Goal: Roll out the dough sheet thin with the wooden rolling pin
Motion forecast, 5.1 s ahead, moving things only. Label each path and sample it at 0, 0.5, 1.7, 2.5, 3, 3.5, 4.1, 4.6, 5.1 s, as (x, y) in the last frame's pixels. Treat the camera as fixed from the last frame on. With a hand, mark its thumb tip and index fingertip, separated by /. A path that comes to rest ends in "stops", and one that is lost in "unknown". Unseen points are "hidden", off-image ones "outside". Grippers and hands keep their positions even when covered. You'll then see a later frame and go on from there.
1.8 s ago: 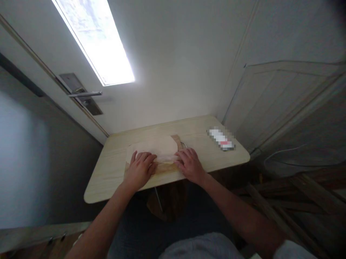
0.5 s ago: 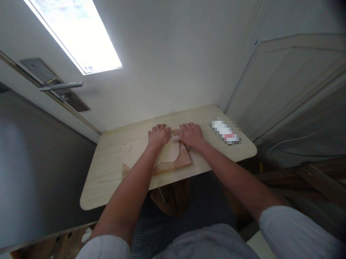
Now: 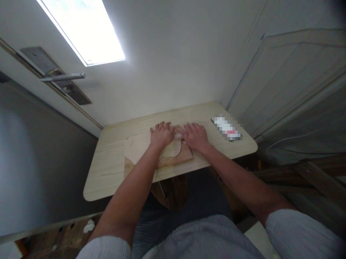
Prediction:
wooden rolling pin: (178, 137) (181, 140) (186, 153) (184, 139) (183, 143) (178, 150) (170, 156) (170, 157) (178, 142)
left hand: (174, 129)/(172, 124) (175, 133)/(173, 129) (178, 156)/(176, 143) (183, 128)/(181, 122) (182, 129)/(180, 124) (178, 137)/(180, 129) (168, 147)/(170, 136) (161, 151)/(162, 140) (144, 156)/(140, 146)
right hand: (182, 130)/(184, 129) (184, 138)/(187, 129) (193, 164)/(193, 153) (190, 132)/(190, 129) (185, 143)/(188, 135) (177, 163)/(182, 145) (163, 188)/(166, 160) (173, 168)/(171, 156) (186, 149)/(184, 143)

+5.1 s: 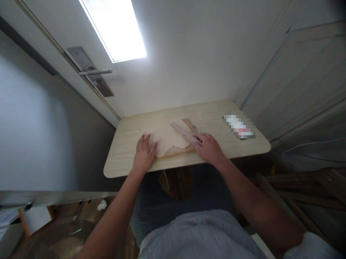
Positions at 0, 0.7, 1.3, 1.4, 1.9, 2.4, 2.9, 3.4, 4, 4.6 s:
wooden rolling pin: (187, 135) (185, 124) (185, 123) (186, 123) (188, 125) (189, 127) (190, 128) (191, 129) (192, 131) (194, 134)
left hand: (155, 145)/(152, 136) (178, 114)/(175, 110) (179, 109)/(178, 109) (179, 110)/(178, 110) (184, 118)/(184, 116) (185, 120)/(184, 116) (184, 120)/(182, 118) (185, 123)/(183, 122) (186, 128)/(183, 122) (187, 135)/(183, 126)
right hand: (194, 142)/(193, 136) (190, 127)/(188, 125) (192, 113)/(195, 112) (192, 113)/(195, 113) (194, 118)/(196, 117) (195, 122)/(198, 120) (196, 126)/(200, 119) (197, 130)/(202, 121) (197, 135)/(203, 124) (198, 143)/(205, 130)

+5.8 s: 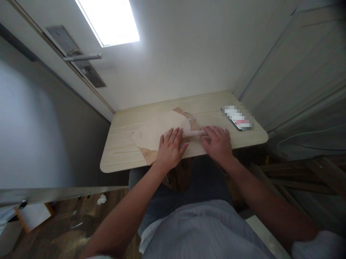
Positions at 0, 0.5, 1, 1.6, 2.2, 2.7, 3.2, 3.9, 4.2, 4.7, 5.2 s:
wooden rolling pin: (192, 133) (191, 140) (172, 120) (174, 121) (175, 122) (177, 124) (178, 126) (181, 130) (182, 133) (185, 139) (187, 139)
left hand: (187, 145)/(183, 130) (179, 145)/(180, 134) (164, 113)/(162, 112) (167, 112)/(166, 110) (169, 115)/(168, 111) (171, 117)/(169, 112) (172, 120)/(170, 115) (175, 131)/(174, 122) (177, 138)/(175, 128) (177, 144)/(177, 134) (177, 134)/(176, 127)
right hand: (203, 137)/(203, 130) (202, 144)/(201, 139) (182, 120)/(179, 117) (178, 110)/(179, 105) (181, 112)/(182, 109) (182, 115)/(184, 113) (184, 119)/(186, 114) (187, 134)/(192, 120) (189, 143)/(194, 127) (192, 141)/(196, 135) (193, 144)/(197, 144)

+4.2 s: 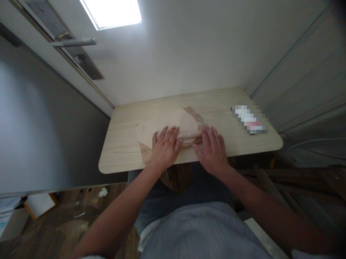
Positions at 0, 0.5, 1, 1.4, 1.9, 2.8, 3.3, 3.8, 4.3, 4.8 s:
wooden rolling pin: (187, 135) (190, 141) (193, 142) (193, 137) (197, 129) (184, 123) (181, 129) (185, 137) (186, 130) (183, 121)
pale dough sheet: (167, 130) (168, 129) (169, 129) (168, 130) (168, 134) (170, 152) (172, 158) (172, 158) (173, 158) (174, 151)
wooden cutting board with metal handle: (170, 135) (171, 134) (172, 135) (171, 134) (171, 137) (170, 153) (176, 153) (176, 154) (177, 152) (178, 146)
left hand: (181, 141)/(180, 128) (181, 148)/(181, 136) (182, 136)/(180, 128) (188, 128)/(188, 120) (197, 117)/(197, 111) (180, 118)/(180, 115) (174, 125)/(172, 120) (178, 128)/(177, 121) (178, 119)/(178, 116) (176, 113)/(174, 110)
right hand: (194, 146)/(201, 129) (198, 145)/(202, 138) (199, 148)/(203, 147) (196, 142)/(200, 132) (202, 127)/(206, 120) (189, 119)/(191, 117) (189, 133)/(187, 127) (191, 140)/(194, 133) (194, 121)/(195, 119) (191, 113)/(192, 113)

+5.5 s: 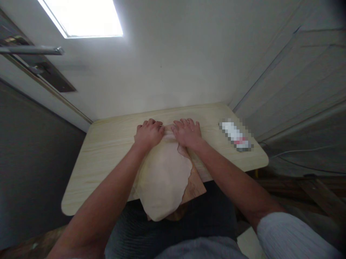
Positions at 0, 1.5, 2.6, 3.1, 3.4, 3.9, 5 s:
wooden rolling pin: (169, 135) (168, 133) (171, 137) (172, 140) (174, 145) (176, 151) (179, 171)
left hand: (163, 128)/(162, 126) (162, 119)/(159, 120) (165, 130)/(161, 124) (167, 136)/(163, 129) (168, 143)/(165, 131) (171, 159)/(168, 143) (167, 163)/(168, 151)
right hand: (174, 127)/(175, 123) (172, 120)/(176, 116) (174, 130)/(178, 125) (177, 138)/(180, 128) (179, 145)/(181, 133) (183, 164)/(186, 146) (186, 183)/(191, 180)

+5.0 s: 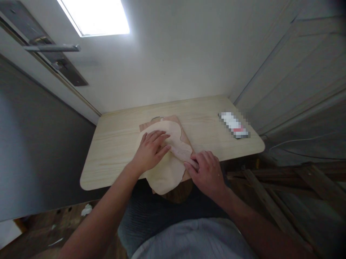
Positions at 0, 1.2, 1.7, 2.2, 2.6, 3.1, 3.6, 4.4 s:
wooden rolling pin: (180, 155) (189, 150) (192, 150) (192, 145) (191, 135) (184, 136) (171, 141) (163, 151)
left hand: (169, 147)/(170, 138) (191, 129)/(192, 124) (196, 128)/(194, 127) (191, 120)/(189, 114) (164, 148)/(164, 136) (167, 156)/(160, 143) (159, 167)/(156, 151) (145, 174)/(148, 163)
right hand: (186, 164)/(191, 162) (192, 159)/(193, 151) (193, 157)/(195, 150) (196, 153)/(197, 151) (197, 144)/(195, 146) (193, 146)/(192, 141) (183, 149)/(183, 144) (177, 157)/(175, 150)

